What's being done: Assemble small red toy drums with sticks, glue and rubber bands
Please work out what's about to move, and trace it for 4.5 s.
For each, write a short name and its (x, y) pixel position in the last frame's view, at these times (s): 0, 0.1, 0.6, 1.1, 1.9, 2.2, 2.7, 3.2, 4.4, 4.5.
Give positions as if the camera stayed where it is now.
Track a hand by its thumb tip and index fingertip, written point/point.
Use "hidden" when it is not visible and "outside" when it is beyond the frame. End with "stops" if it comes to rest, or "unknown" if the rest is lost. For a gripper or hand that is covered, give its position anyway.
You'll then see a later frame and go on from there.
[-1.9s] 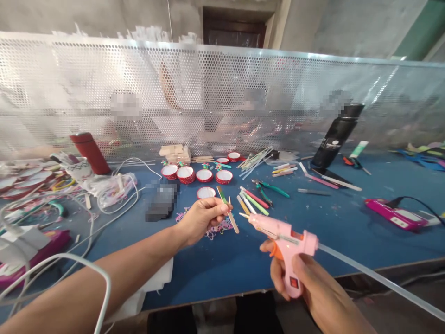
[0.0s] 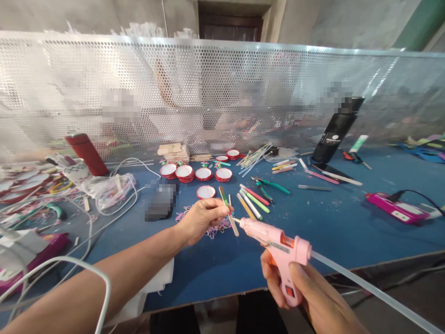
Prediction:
pink hot glue gun: (281, 249) (281, 249) (281, 248) (281, 248) (281, 249) (280, 250) (279, 250) (313, 250) (330, 231) (330, 231)
right hand: (292, 259)/(264, 259) (292, 258)/(264, 260) (291, 257)/(264, 263) (290, 257)/(265, 262) (289, 259)/(265, 265) (289, 258)/(266, 266) (288, 257)/(264, 264) (321, 256)/(282, 247) (341, 237)/(328, 225) (342, 236)/(328, 223)

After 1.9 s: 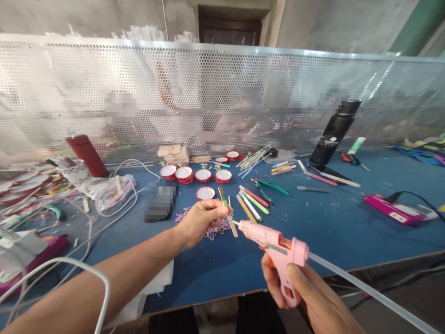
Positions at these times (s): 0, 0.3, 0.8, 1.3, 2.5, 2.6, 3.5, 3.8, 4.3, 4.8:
pink hot glue gun: (280, 250) (279, 250) (278, 250) (308, 249) (327, 232) (327, 232) (326, 236) stops
flat wooden stick with green band: (228, 212) (228, 212) (227, 212) (225, 208) (226, 212) (225, 208) (186, 180) (184, 181) (189, 183) (193, 186)
left hand: (231, 210)/(229, 214) (231, 209)/(229, 213) (231, 210)/(228, 214) (228, 203)/(226, 209) (228, 206)/(227, 212) (226, 203)/(225, 208) (186, 177)/(188, 181) (184, 176)/(186, 180) (189, 180)/(191, 183) (196, 186)/(197, 186)
right hand: (287, 260)/(264, 266) (288, 259)/(265, 267) (287, 258)/(263, 266) (319, 256)/(281, 248) (340, 238)/(326, 226) (340, 238)/(327, 224) (193, 198)/(207, 191) (205, 193)/(212, 184) (213, 209)/(215, 181) (209, 212)/(213, 183)

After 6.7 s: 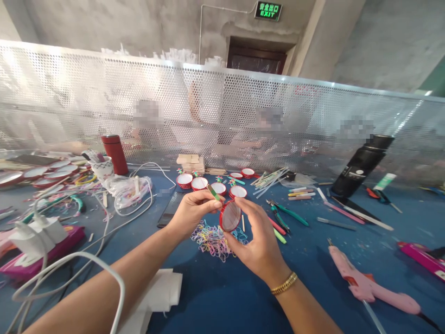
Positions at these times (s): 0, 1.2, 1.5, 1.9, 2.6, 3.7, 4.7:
flat wooden stick with green band: (218, 198) (223, 192) (245, 185) (243, 188) (243, 188) (225, 189) (229, 196)
small red toy drum: (230, 216) (232, 213) (245, 203) (246, 204) (244, 206) (226, 207) (226, 217)
left hand: (224, 202)/(221, 202) (213, 191)/(223, 192) (212, 193)/(227, 193) (239, 230)/(251, 201) (231, 212)/(234, 189) (221, 202)/(211, 211) (216, 209)/(211, 215)
right hand: (230, 229)/(236, 202) (229, 225)/(239, 198) (252, 207)/(244, 198) (258, 203)/(241, 198) (247, 211)/(247, 197) (254, 199)/(261, 189) (267, 178)/(262, 183)

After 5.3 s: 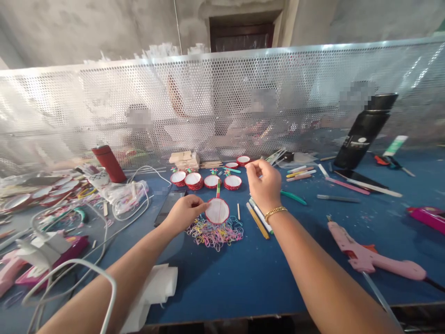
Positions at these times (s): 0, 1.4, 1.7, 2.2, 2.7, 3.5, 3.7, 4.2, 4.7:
flat wooden stick with green band: (218, 191) (203, 180) (203, 178) (207, 175) (207, 174) (207, 177) (206, 177) (208, 180) (209, 180)
small red toy drum: (217, 212) (209, 197) (209, 195) (211, 192) (211, 191) (212, 194) stops
left hand: (210, 204)/(202, 212) (181, 177)/(210, 193) (181, 177)/(209, 193) (197, 185)/(204, 190) (203, 190)/(203, 195) (203, 191)/(203, 197) stops
right hand: (250, 165)/(247, 171) (220, 192)/(225, 203) (220, 191)/(225, 202) (223, 189)/(226, 200) (221, 184)/(224, 196) (222, 187)/(226, 198) (222, 186)/(226, 198) (222, 186)/(228, 198) (221, 187)/(229, 199)

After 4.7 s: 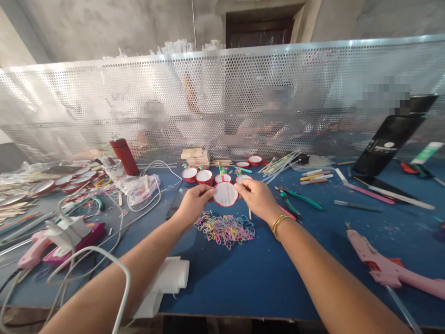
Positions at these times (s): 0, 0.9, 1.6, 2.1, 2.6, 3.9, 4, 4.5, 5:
flat wooden stick with green band: (222, 176) (230, 182) (222, 180) (221, 186) (219, 192) (218, 191) (217, 191) hidden hidden
small red toy drum: (225, 194) (228, 203) (225, 197) (225, 203) stops
short thin wooden stick: (250, 212) (250, 212) (251, 213) (250, 195) (247, 190) (252, 182) (251, 182) (246, 185) (216, 195)
left hand: (219, 189)/(217, 195) (225, 196)/(219, 200) (221, 193)/(216, 198) (222, 199)/(216, 203) (220, 201)/(217, 199) (217, 202)/(221, 199) (216, 202)/(220, 199) (220, 197)/(222, 197) (230, 200)/(223, 204)
right hand: (235, 184)/(242, 196) (245, 183)/(245, 193) (250, 204)/(253, 205) (246, 187)/(251, 193) (243, 181)/(246, 188) (250, 172)/(255, 181) (250, 173)/(255, 182) (244, 176)/(247, 183) (219, 193)/(222, 196)

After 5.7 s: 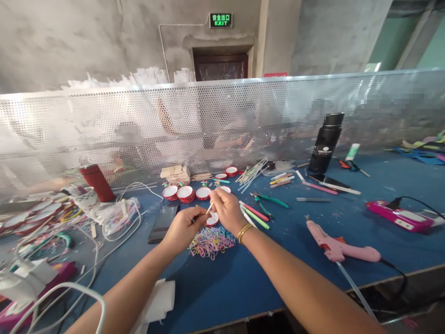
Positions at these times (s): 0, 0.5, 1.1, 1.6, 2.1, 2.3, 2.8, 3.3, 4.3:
short thin wooden stick: (209, 209) (224, 229) (230, 237) (230, 241) (231, 245) (230, 243) (227, 229) (220, 219) (221, 230)
green-handled cutting pliers: (266, 201) (266, 201) (266, 201) (266, 201) (258, 201) (267, 197) (238, 249) (217, 254) (195, 256)
left hand: (209, 216)/(210, 222) (220, 231)/(220, 239) (223, 239)/(228, 242) (223, 242)/(223, 250) (223, 246)/(227, 250) (221, 245)/(224, 249) (219, 236)/(223, 240) (218, 224)/(220, 235) (219, 231)/(221, 243)
right hand: (212, 192)/(215, 207) (262, 136)/(264, 143) (284, 203)/(283, 201) (261, 207)/(269, 203) (263, 206)/(273, 209) (267, 188)/(274, 198) (279, 236)/(264, 232) (253, 281)/(238, 263) (241, 269)/(235, 264)

